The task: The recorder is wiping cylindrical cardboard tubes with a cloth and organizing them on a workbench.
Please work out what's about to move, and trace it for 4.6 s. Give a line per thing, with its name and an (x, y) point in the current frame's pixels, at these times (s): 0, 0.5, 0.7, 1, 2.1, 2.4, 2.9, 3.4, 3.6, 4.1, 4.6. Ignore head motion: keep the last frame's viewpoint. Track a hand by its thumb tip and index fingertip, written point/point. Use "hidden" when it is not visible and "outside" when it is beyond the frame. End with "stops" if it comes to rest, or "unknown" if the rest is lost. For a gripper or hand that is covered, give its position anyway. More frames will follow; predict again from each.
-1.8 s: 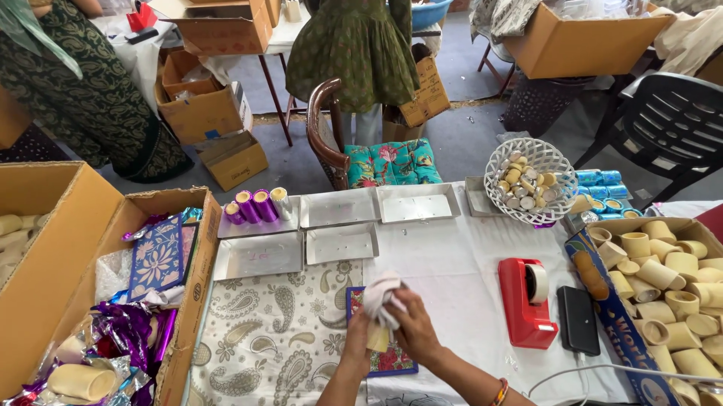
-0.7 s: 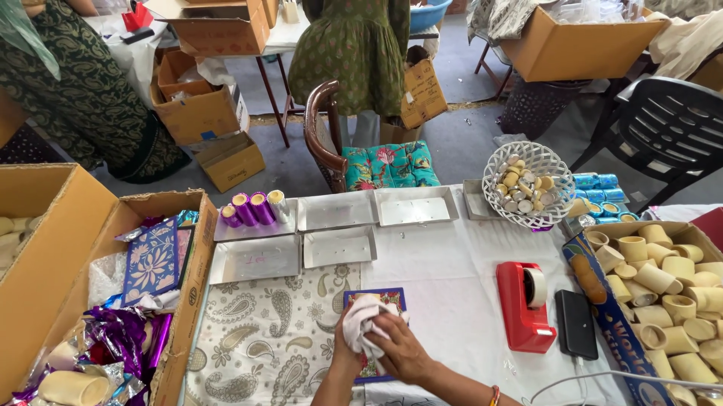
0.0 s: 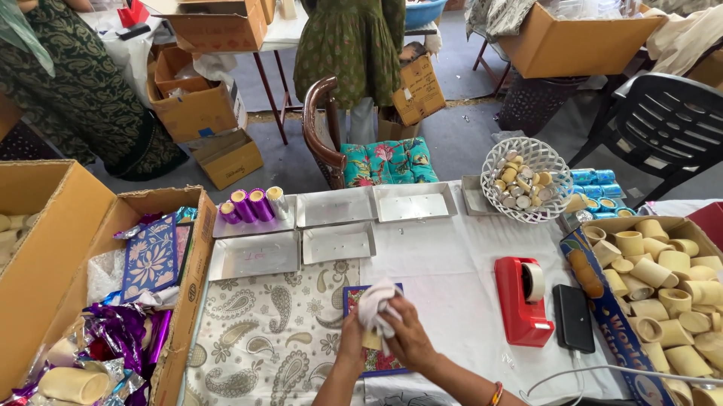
cream cylindrical tube: (371, 334) (370, 307) (375, 330) (370, 303) (377, 324) (361, 307) (369, 325) (375, 335) (363, 302) (372, 331) (379, 334)
white wiping cloth: (377, 304) (370, 321) (386, 291) (372, 321) (387, 287) (371, 323) (381, 305) (385, 295) (371, 322) (385, 300) (387, 292)
left hand: (365, 304)/(374, 303) (352, 304)/(368, 299) (364, 306)/(378, 302) (355, 302)/(369, 298) (366, 301)/(372, 298) (346, 301)/(360, 296) (356, 301)/(368, 298) (364, 304)/(374, 300) (354, 299)/(366, 298) (361, 299)/(369, 293) (373, 303)/(379, 300)
right hand: (379, 331)/(375, 313) (377, 346)/(372, 327) (386, 318)/(383, 298) (379, 345)/(375, 325) (389, 304)/(388, 281) (381, 344)/(376, 325) (388, 325)/(384, 307) (389, 319)/(386, 298) (383, 346)/(378, 325) (390, 323)/(387, 303) (392, 316)/(388, 298)

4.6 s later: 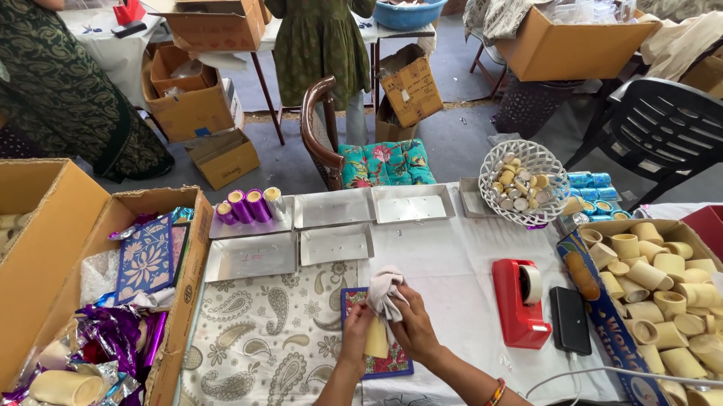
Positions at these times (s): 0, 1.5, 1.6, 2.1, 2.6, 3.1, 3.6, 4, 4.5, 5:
cream cylindrical tube: (376, 335) (369, 301) (368, 304) (365, 322) (375, 334) (379, 323) (374, 325) (372, 321) (371, 310) (369, 311)
white wiping cloth: (385, 293) (368, 330) (370, 318) (385, 305) (389, 306) (395, 306) (398, 309) (387, 298) (401, 306) (394, 296)
left hand: (371, 304)/(376, 301) (351, 300)/(374, 302) (359, 303)/(377, 305) (383, 325)/(367, 305) (382, 325)/(379, 313) (393, 335)/(376, 312) (387, 340)/(373, 307) (364, 307)/(363, 315) (366, 311)/(353, 292) (352, 295)/(352, 305)
right hand: (390, 317)/(386, 299) (377, 355)/(369, 335) (376, 346)/(370, 325) (383, 309)/(382, 298) (395, 313)/(385, 294) (390, 312)/(382, 303) (392, 317)/(384, 307) (398, 314)/(390, 300) (393, 310)/(386, 297) (396, 306)/(391, 294)

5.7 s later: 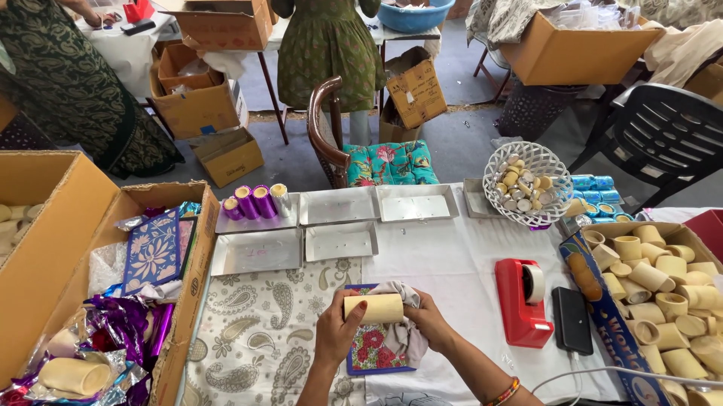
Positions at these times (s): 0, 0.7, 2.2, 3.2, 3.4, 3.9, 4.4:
white wiping cloth: (403, 316) (389, 300) (389, 298) (397, 294) (407, 304) (410, 310) (413, 325)
left hand: (362, 301)/(358, 298) (350, 298)/(353, 304) (351, 297)/(356, 299) (361, 301)/(357, 285) (374, 314)/(367, 289) (377, 320)/(369, 293) (384, 320)/(375, 300)

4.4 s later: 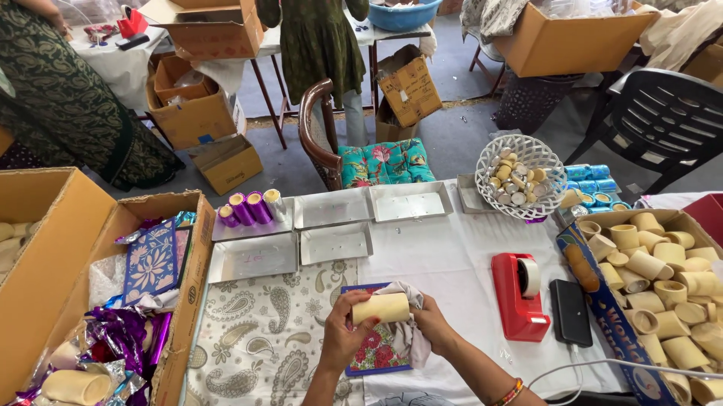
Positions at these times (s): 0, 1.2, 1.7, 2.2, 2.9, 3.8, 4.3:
cream cylindrical tube: (381, 309) (373, 310) (366, 323) (351, 322) (369, 307) (354, 312) (358, 310)
white wiping cloth: (409, 321) (408, 301) (395, 305) (386, 306) (406, 300) (389, 301) (394, 300)
left hand: (378, 317)/(369, 297) (372, 308)/(366, 301) (374, 333)/(363, 306) (355, 318)/(345, 312) (370, 305)/(356, 297) (349, 302)/(349, 302) (356, 308)/(350, 305)
right hand: (399, 306)/(393, 297) (400, 300)/(395, 299) (385, 297)/(383, 299) (375, 312)/(375, 307) (393, 294)/(398, 290) (377, 321)/(388, 303) (385, 307)/(389, 296)

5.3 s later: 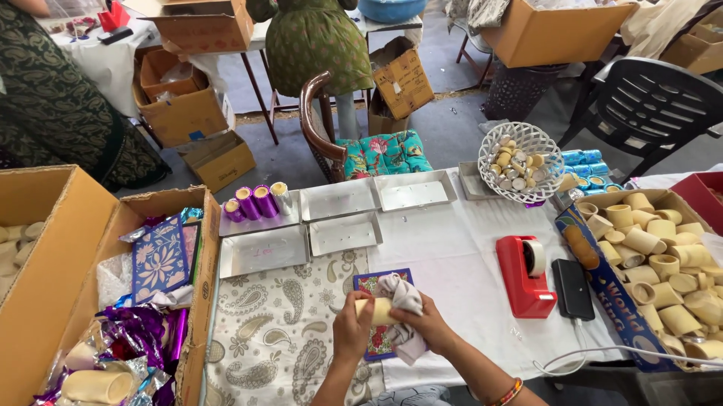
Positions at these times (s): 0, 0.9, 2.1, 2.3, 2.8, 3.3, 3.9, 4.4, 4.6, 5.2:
cream cylindrical tube: (378, 311) (385, 321) (375, 299) (388, 302) (392, 299) (396, 295) (378, 309) (374, 298) (386, 333) (382, 316)
white wiping cloth: (403, 304) (410, 329) (410, 291) (417, 295) (389, 301) (416, 282) (403, 287) (390, 313) (396, 288) (401, 284)
left hand: (370, 300)/(368, 301) (360, 300)/(359, 300) (366, 294)/(364, 295) (391, 307)/(380, 290) (367, 297)/(380, 300) (390, 306)/(385, 286) (384, 299)/(381, 287) (367, 294)/(378, 294) (388, 308)/(387, 293) (376, 297)/(380, 293)
right hand: (393, 308)/(388, 297) (392, 323)/(383, 325) (400, 305)/(401, 291) (406, 296)/(401, 289) (378, 334)/(384, 294) (407, 288)/(393, 288) (385, 309)/(392, 277) (377, 345)/(378, 307) (387, 310)/(389, 283) (396, 300)/(401, 275)

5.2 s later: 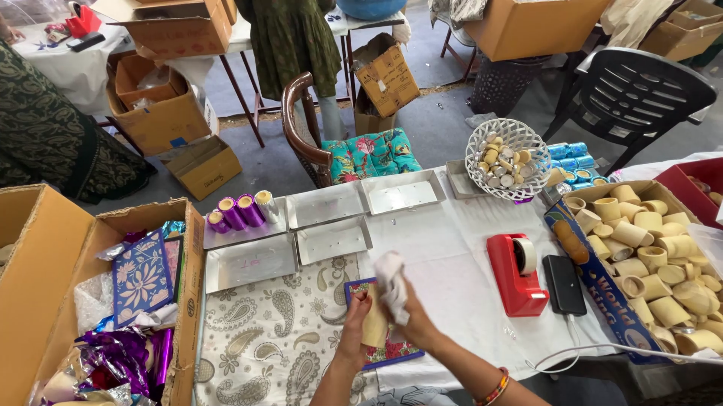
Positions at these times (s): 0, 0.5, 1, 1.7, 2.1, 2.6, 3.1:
cream cylindrical tube: (374, 317) (367, 333) (360, 285) (370, 286) (351, 299) (362, 294) (378, 308)
white wiping cloth: (392, 284) (381, 306) (359, 311) (364, 313) (374, 304) (392, 304) (411, 278)
left hand: (367, 298)/(372, 293) (358, 296)/(381, 296) (346, 293)/(377, 294) (350, 292)/(376, 296) (341, 289)/(357, 283) (363, 295)/(354, 288) (386, 316)/(380, 294)
right hand: (387, 300)/(392, 274) (366, 343)/(365, 308) (355, 351)/(353, 316) (356, 351)/(354, 314) (370, 316)/(372, 283) (382, 330)/(384, 304) (402, 291)/(408, 277)

